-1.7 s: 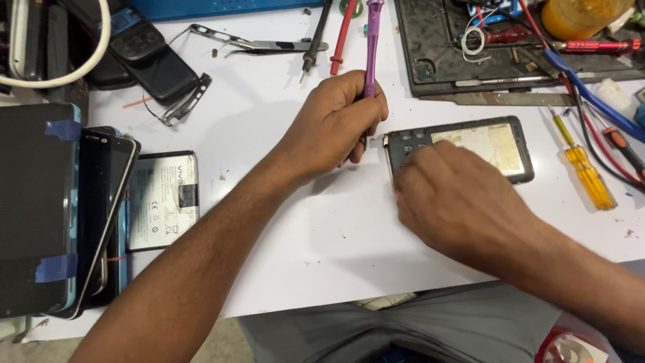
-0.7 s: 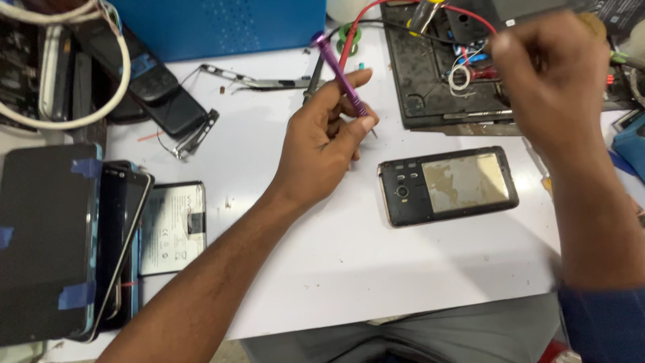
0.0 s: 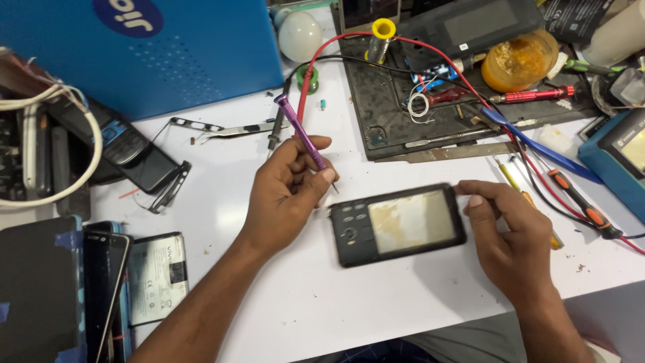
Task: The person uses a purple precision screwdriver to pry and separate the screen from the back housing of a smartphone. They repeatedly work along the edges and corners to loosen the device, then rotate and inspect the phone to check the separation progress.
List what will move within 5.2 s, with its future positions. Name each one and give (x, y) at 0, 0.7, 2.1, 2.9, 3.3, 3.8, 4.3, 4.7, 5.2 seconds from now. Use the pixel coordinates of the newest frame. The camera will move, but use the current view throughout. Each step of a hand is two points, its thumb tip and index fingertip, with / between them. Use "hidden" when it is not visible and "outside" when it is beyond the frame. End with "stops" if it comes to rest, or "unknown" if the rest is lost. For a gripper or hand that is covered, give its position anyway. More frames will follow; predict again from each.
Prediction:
purple precision screwdriver: (306, 143) (289, 142) (315, 155) (446, 214) (450, 193) (442, 194) (454, 183) stops
smartphone with cracked screen and open back: (397, 225) (392, 240) (392, 240) (392, 240) (392, 240) (391, 236) (403, 236) (402, 199) (394, 207)
left hand: (330, 174)/(327, 146) (296, 167)/(304, 165) (310, 163)/(309, 176) (395, 215)/(421, 198) (378, 231)/(356, 165) (371, 285)/(344, 215) (378, 257)/(363, 206) (377, 203)/(380, 181) (375, 218)/(380, 180)
right hand: (477, 199)/(469, 184) (501, 199)/(497, 195) (532, 192)/(514, 204) (452, 225)/(452, 201) (463, 205)/(467, 194) (460, 199)/(464, 185) (453, 236)/(457, 209) (448, 241)/(439, 231) (461, 254)/(431, 251)

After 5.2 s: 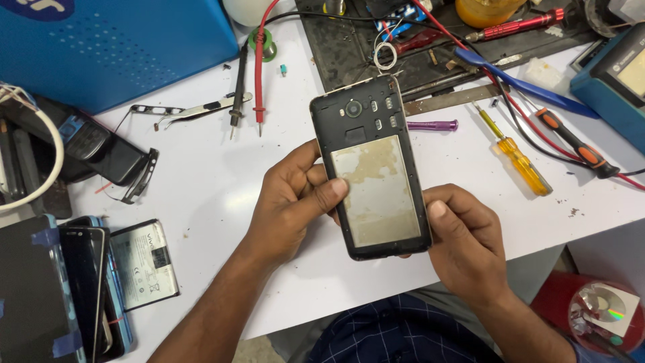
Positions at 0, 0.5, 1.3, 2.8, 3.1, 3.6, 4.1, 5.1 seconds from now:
smartphone with cracked screen and open back: (371, 167) (371, 172) (374, 174) (348, 173) (350, 179) (347, 175) (347, 178) (357, 200)
left hand: (343, 180)/(350, 141) (342, 184)/(349, 142) (345, 194)/(349, 137) (298, 147)/(368, 159) (305, 153)/(372, 167) (295, 145)/(373, 156) (292, 146)/(377, 156) (318, 152)/(359, 165)
right hand: (442, 208)/(411, 208) (437, 214)/(411, 216) (442, 212)/(413, 215) (377, 177)/(357, 153) (372, 173)/(362, 156) (386, 172)/(380, 168) (413, 188)/(405, 187) (387, 217)/(371, 229)

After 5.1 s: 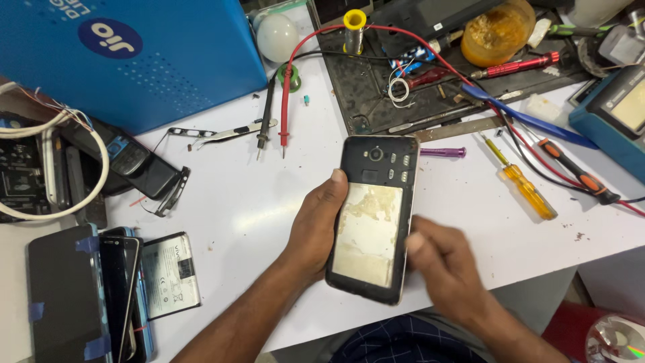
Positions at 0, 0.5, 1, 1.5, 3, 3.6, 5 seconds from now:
smartphone with cracked screen and open back: (373, 220) (379, 223) (384, 212) (381, 207) (379, 208) (381, 205) (356, 210)
left hand: (337, 174)/(375, 187) (359, 198)/(376, 179) (357, 196)/(343, 135) (321, 172)/(328, 141) (329, 179)/(330, 145) (344, 192)/(337, 132) (290, 160)/(376, 156)
right hand: (402, 237)/(386, 248) (410, 251)/(376, 230) (408, 208)/(385, 231) (414, 198)/(402, 221) (410, 201)/(399, 231) (413, 201)/(397, 227) (386, 215)/(369, 225)

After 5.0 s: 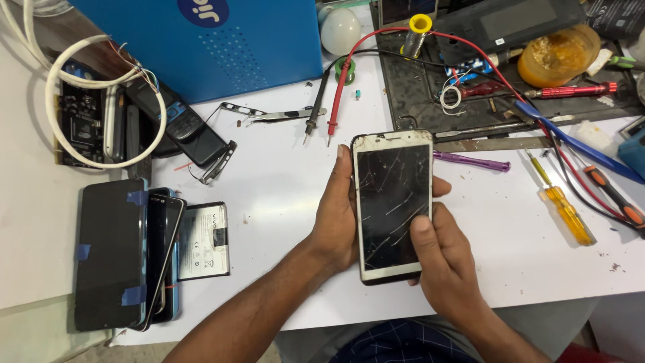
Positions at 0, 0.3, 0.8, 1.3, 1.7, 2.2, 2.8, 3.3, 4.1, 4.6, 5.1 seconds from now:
smartphone with cracked screen and open back: (394, 207) (392, 209) (388, 211) (382, 208) (377, 204) (377, 206) (372, 204) (373, 202) (374, 196) (374, 189) (416, 229)
left hand: (339, 149)/(424, 156) (339, 149)/(424, 165) (334, 151)/(420, 163) (318, 148)/(408, 157) (314, 143)/(403, 150) (316, 145)/(400, 154) (318, 149)/(397, 158) (331, 152)/(399, 151) (393, 182)/(370, 148) (314, 156)/(414, 157) (407, 286)/(419, 177)
right hand: (422, 216)/(402, 225) (425, 227)/(400, 234) (411, 242)/(410, 244) (436, 235)/(408, 250) (439, 288)/(404, 231) (437, 286)/(404, 233) (427, 284)/(400, 234) (419, 256)/(390, 242) (390, 255)/(390, 236) (416, 220)/(402, 210) (506, 165)/(478, 175)

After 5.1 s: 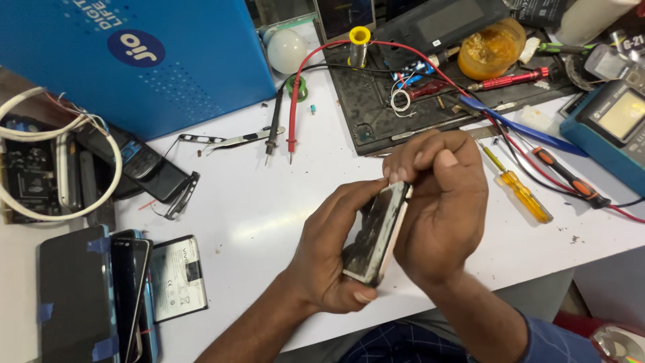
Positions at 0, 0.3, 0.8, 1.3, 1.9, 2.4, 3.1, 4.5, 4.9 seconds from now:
smartphone with cracked screen and open back: (378, 232) (382, 240) (379, 233) (371, 235) (364, 233) (345, 222) (326, 216) (293, 205) (269, 199)
left hand: (369, 292)/(377, 180) (393, 312)/(376, 190) (383, 295)/(367, 185) (372, 299)/(358, 189) (365, 296)/(344, 194) (347, 277)/(339, 172) (303, 264)/(329, 175) (213, 219)/(286, 154) (182, 218)/(273, 157)
right hand: (450, 158)/(428, 171) (457, 154)/(430, 172) (453, 140)/(421, 173) (422, 153)/(402, 170) (400, 150)/(386, 175) (374, 152)/(353, 174) (357, 149)/(341, 176) (338, 156)/(332, 182) (336, 156)/(329, 184)

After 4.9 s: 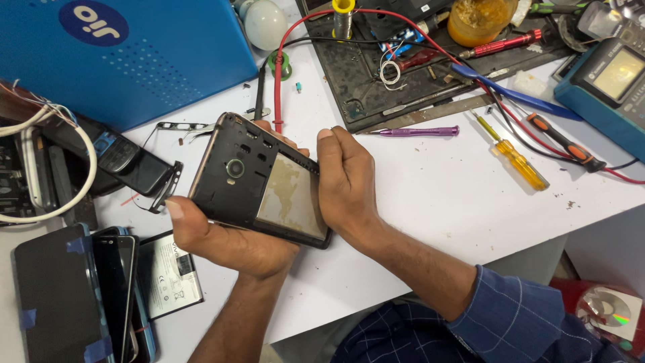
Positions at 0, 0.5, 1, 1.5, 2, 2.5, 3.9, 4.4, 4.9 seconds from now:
smartphone with cracked screen and open back: (260, 182) (236, 166) (347, 190) (348, 201) (364, 222) (367, 228) (366, 234) (353, 236) (346, 237)
left hand: (166, 204)/(261, 136) (123, 194)/(206, 117) (305, 140)/(362, 149) (367, 191)/(358, 149) (384, 191)/(384, 172) (382, 183)/(392, 187) (375, 187)/(385, 180) (367, 181)/(385, 185) (355, 176)/(382, 181)
right hand: (327, 133)/(322, 163) (317, 165)/(309, 175) (409, 107)/(380, 118) (415, 119)/(404, 100) (429, 132)/(422, 123) (425, 129)/(420, 120) (417, 112)/(408, 125) (398, 124)/(387, 134) (386, 123)/(376, 133)

